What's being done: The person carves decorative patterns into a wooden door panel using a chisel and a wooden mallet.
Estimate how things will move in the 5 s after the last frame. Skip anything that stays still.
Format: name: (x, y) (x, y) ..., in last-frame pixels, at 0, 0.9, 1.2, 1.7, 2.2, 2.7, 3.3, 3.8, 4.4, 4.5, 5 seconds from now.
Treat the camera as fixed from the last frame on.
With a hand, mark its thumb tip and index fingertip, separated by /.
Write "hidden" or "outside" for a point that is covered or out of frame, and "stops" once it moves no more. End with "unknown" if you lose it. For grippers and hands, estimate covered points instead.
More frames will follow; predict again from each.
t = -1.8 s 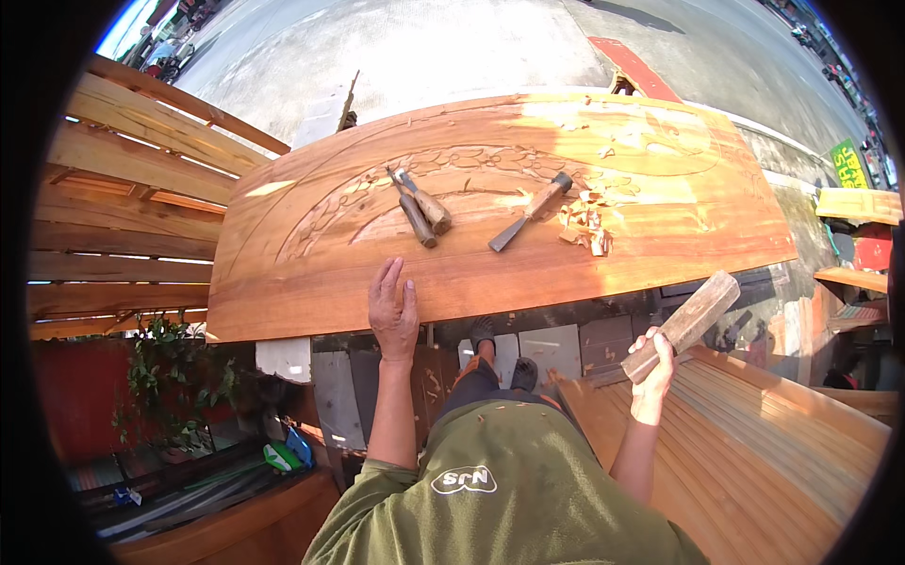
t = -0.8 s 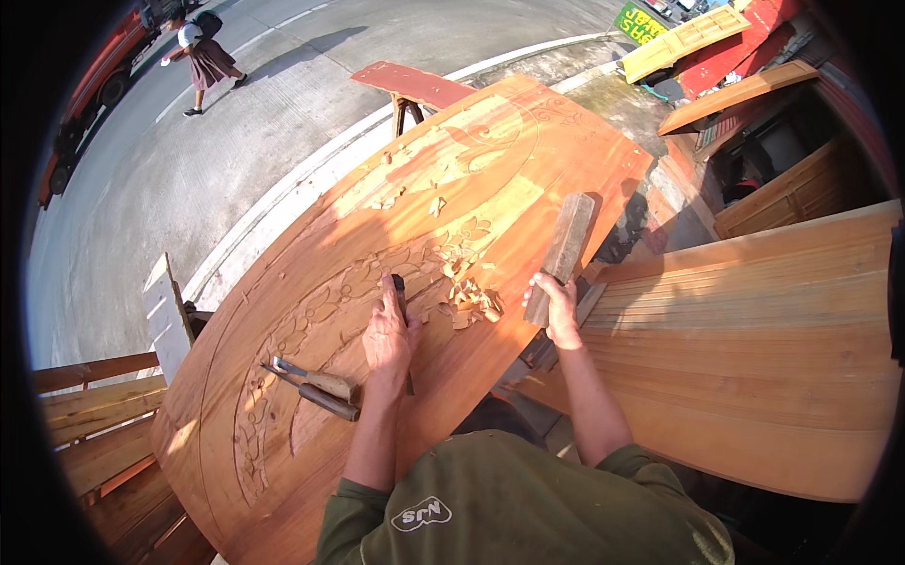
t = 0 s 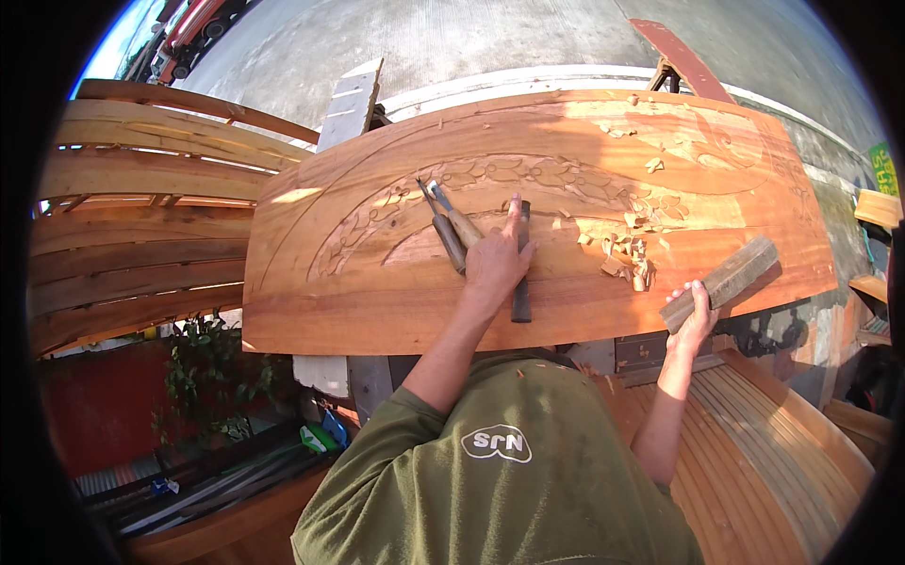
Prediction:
wooden block mallet: (721, 282) (705, 402) (664, 431) (665, 417) (697, 423) (762, 393) (798, 366) (839, 307) (833, 269) (833, 257) (814, 217)
chisel with thick pale wooden handle: (457, 218) (496, 200) (601, 259) (675, 254) (678, 249) (755, 212) (772, 217) (768, 212) (777, 224) (777, 225) (802, 209)
left hand: (526, 245)/(513, 193) (498, 210)/(515, 175) (625, 273)/(650, 236) (699, 265)/(710, 232) (699, 256)/(702, 232) (774, 215)/(769, 192) (788, 212)/(781, 195) (780, 201)/(775, 182) (781, 201)/(778, 189) (781, 203)/(778, 191) (805, 196)/(802, 180)
right hand: (697, 282)/(700, 282) (678, 397)/(695, 398) (643, 430)/(657, 434) (649, 419)/(655, 421) (683, 424)/(688, 430) (751, 398)/(754, 403) (791, 370)/(792, 373) (833, 319)/(837, 313) (831, 286)/(834, 270) (833, 276)/(833, 261) (819, 237)/(815, 220)

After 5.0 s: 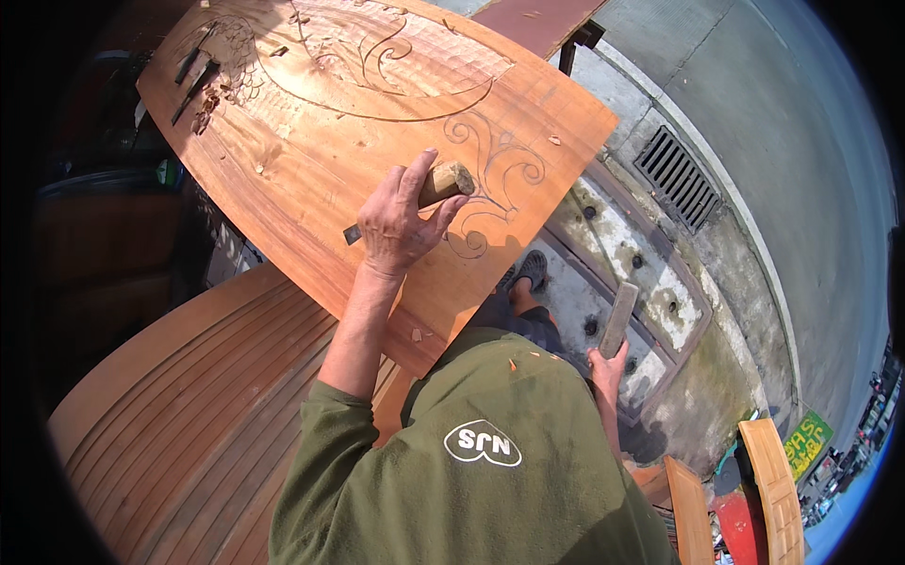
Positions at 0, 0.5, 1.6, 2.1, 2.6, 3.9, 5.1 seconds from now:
wooden block mallet: (617, 325) (652, 296) (649, 304) (486, 225) (515, 225) (471, 258) (450, 259)
chisel with thick pale wooden handle: (416, 199) (550, 225) (255, 164) (262, 170) (267, 175) (198, 96) (190, 76)
narrow gouge with brown wooden handle: (191, 58) (191, 58) (191, 58) (191, 58) (191, 58) (191, 58) (199, 88)
left hand: (459, 196)/(433, 151) (605, 243)/(595, 196) (268, 145)/(253, 130) (276, 153)/(249, 136) (284, 157)/(260, 135) (208, 87)/(198, 71) (195, 106)/(190, 95)
right hand: (592, 349)/(618, 331) (635, 319)/(661, 301) (625, 320)/(647, 303) (465, 263)/(460, 244) (495, 230)/(495, 224) (455, 253)/(457, 253) (430, 246)/(438, 245)

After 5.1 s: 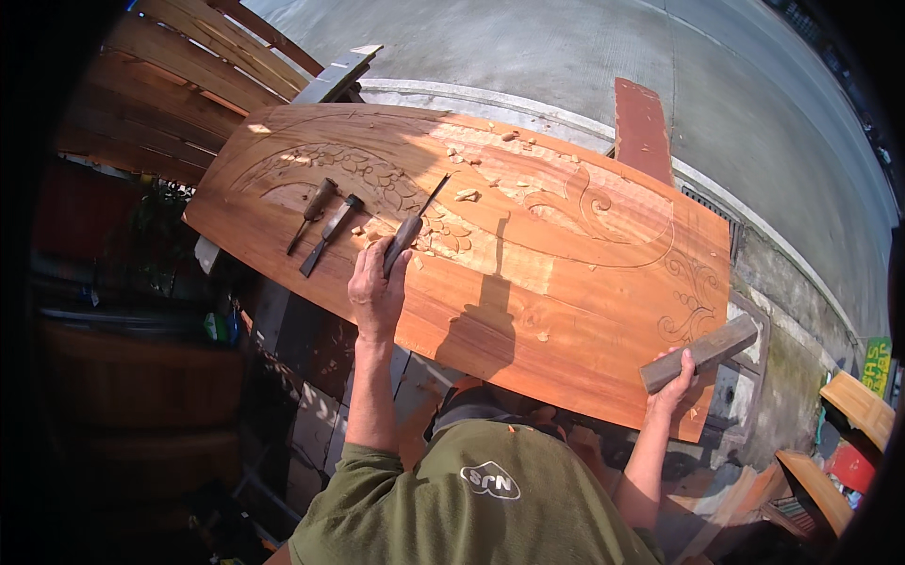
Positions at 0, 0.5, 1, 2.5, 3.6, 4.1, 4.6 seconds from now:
wooden block mallet: (700, 353) (690, 342) (739, 426) (750, 391) (766, 289) (772, 289) (778, 290)
narrow gouge with brown wooden handle: (412, 230) (580, 352) (592, 328) (764, 364) (753, 253) stops
left hand: (406, 253)/(391, 238) (567, 361)/(560, 341) (616, 313)/(602, 291) (778, 377)/(768, 356) (764, 237)/(754, 231) stops
right hand: (689, 350)/(679, 350) (676, 344)/(670, 337) (727, 429)/(719, 424) (738, 410)/(744, 398) (758, 313)/(762, 297) unknown

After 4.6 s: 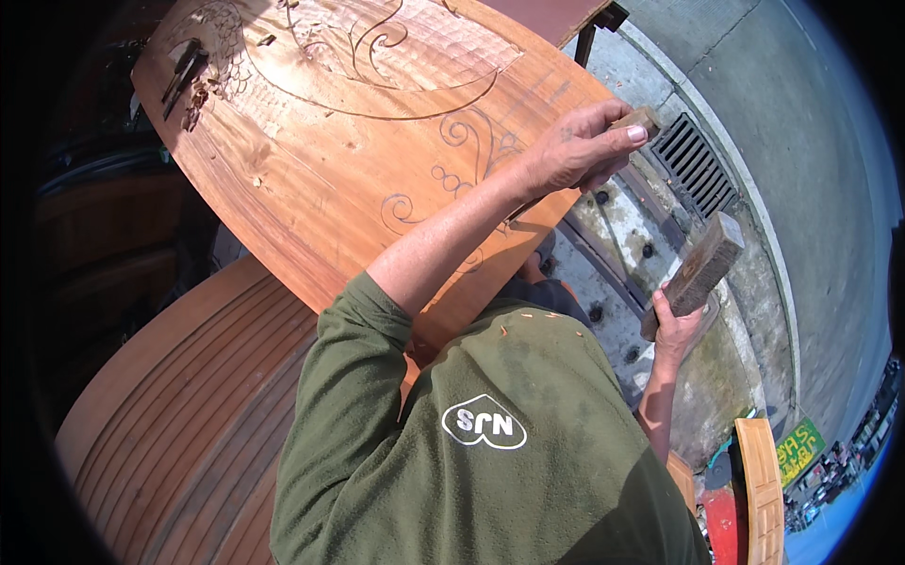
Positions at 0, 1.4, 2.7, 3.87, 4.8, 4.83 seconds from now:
wooden block mallet: (696, 274) (743, 147) (666, 70) (491, 20) (374, 108) (376, 105)
narrow gouge with brown wooden handle: (591, 158) (590, 163) (546, 142) (476, 129) (419, 192) (418, 199)
left hand: (645, 131)/(643, 145) (643, 135)/(643, 153) (586, 84)/(585, 105) (476, 75)/(482, 90) (379, 144)/(397, 149) (381, 166)/(393, 162)
right hand: (658, 293)/(684, 277) (710, 168)/(734, 148) (666, 111)/(678, 60) (561, 48)/outside (464, 77)/(368, 63) (474, 79)/(387, 57)

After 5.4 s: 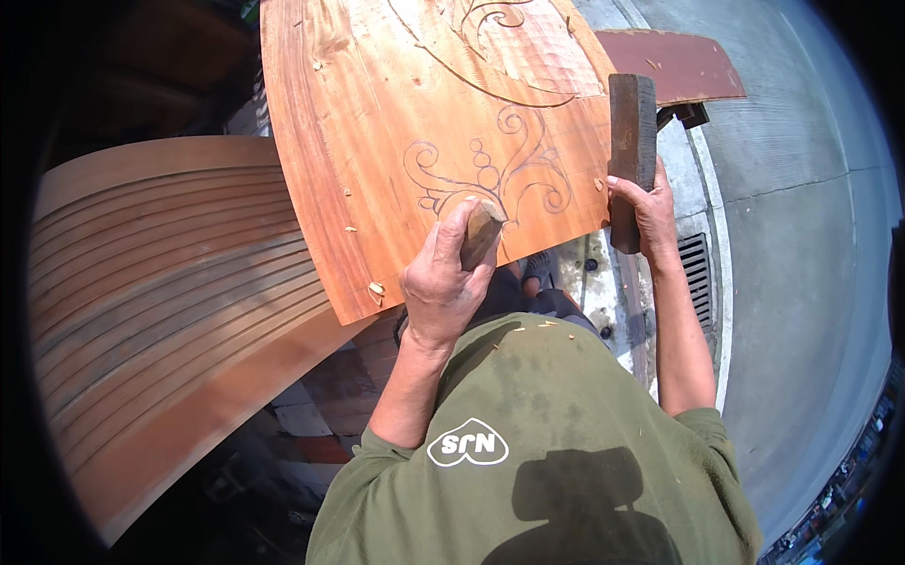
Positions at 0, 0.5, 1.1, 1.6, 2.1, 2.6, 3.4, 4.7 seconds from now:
wooden block mallet: (631, 160) (636, 160) (628, 156) (630, 154) (475, 122) (289, 381) (309, 324) (326, 161)
narrow gouge with brown wooden handle: (477, 236) (401, 220) (413, 300) (426, 286) (427, 282) (423, 278) (421, 270) (414, 194)
left hand: (487, 239)/(464, 198) (411, 233)/(389, 181) (394, 302)/(344, 298) (418, 282)/(382, 290) (442, 263)/(386, 284) (438, 257)/(381, 276) (390, 257)/(379, 263) (397, 154)/(388, 163)
right hand: (611, 179)/(627, 146) (616, 180)/(629, 162) (614, 180)/(620, 154) (616, 185)/(621, 154) (489, 205)/(460, 105) (404, 250)/(330, 258) (368, 232)/(308, 251) (365, 91)/(296, 113)

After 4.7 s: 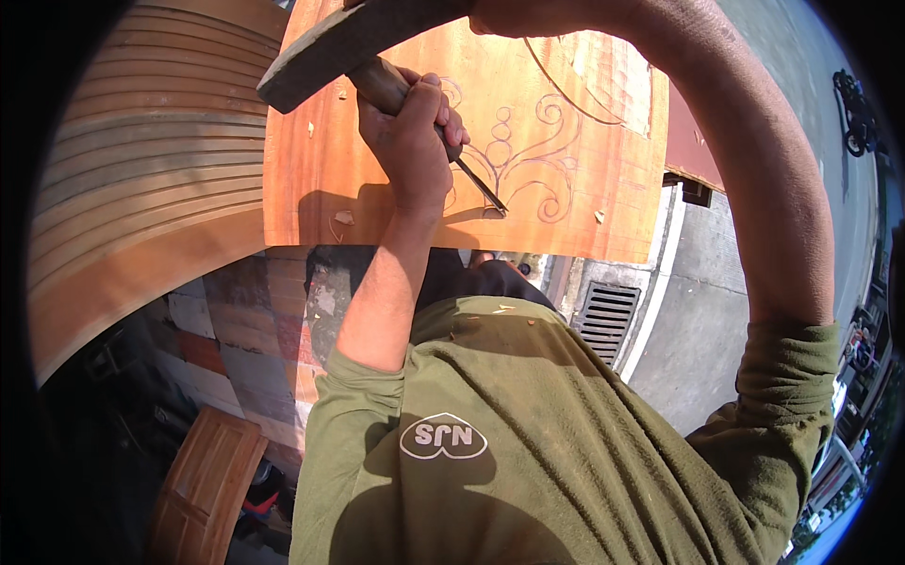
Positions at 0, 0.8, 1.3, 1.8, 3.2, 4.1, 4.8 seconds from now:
wooden block mallet: (361, 40) (534, 29) (629, 49) (691, 170) (664, 215) (667, 216) (583, 152)
narrow gouge with brown wooden handle: (427, 130) (506, 104) (540, 113) (474, 200) (245, 205) (265, 181) (273, 176)
left hand: (435, 78)/(419, 81) (545, 60)/(530, 59) (593, 79)/(579, 80) (560, 216)/(543, 181) (290, 170)/(253, 128) (300, 166)/(287, 129) (300, 167)/(290, 129)
right hand: outside (605, 30)/outside (644, 82)/(652, 9) (653, 189)/(688, 158) (662, 215)/(656, 210) (662, 217)/(657, 213) (565, 172)/(616, 131)

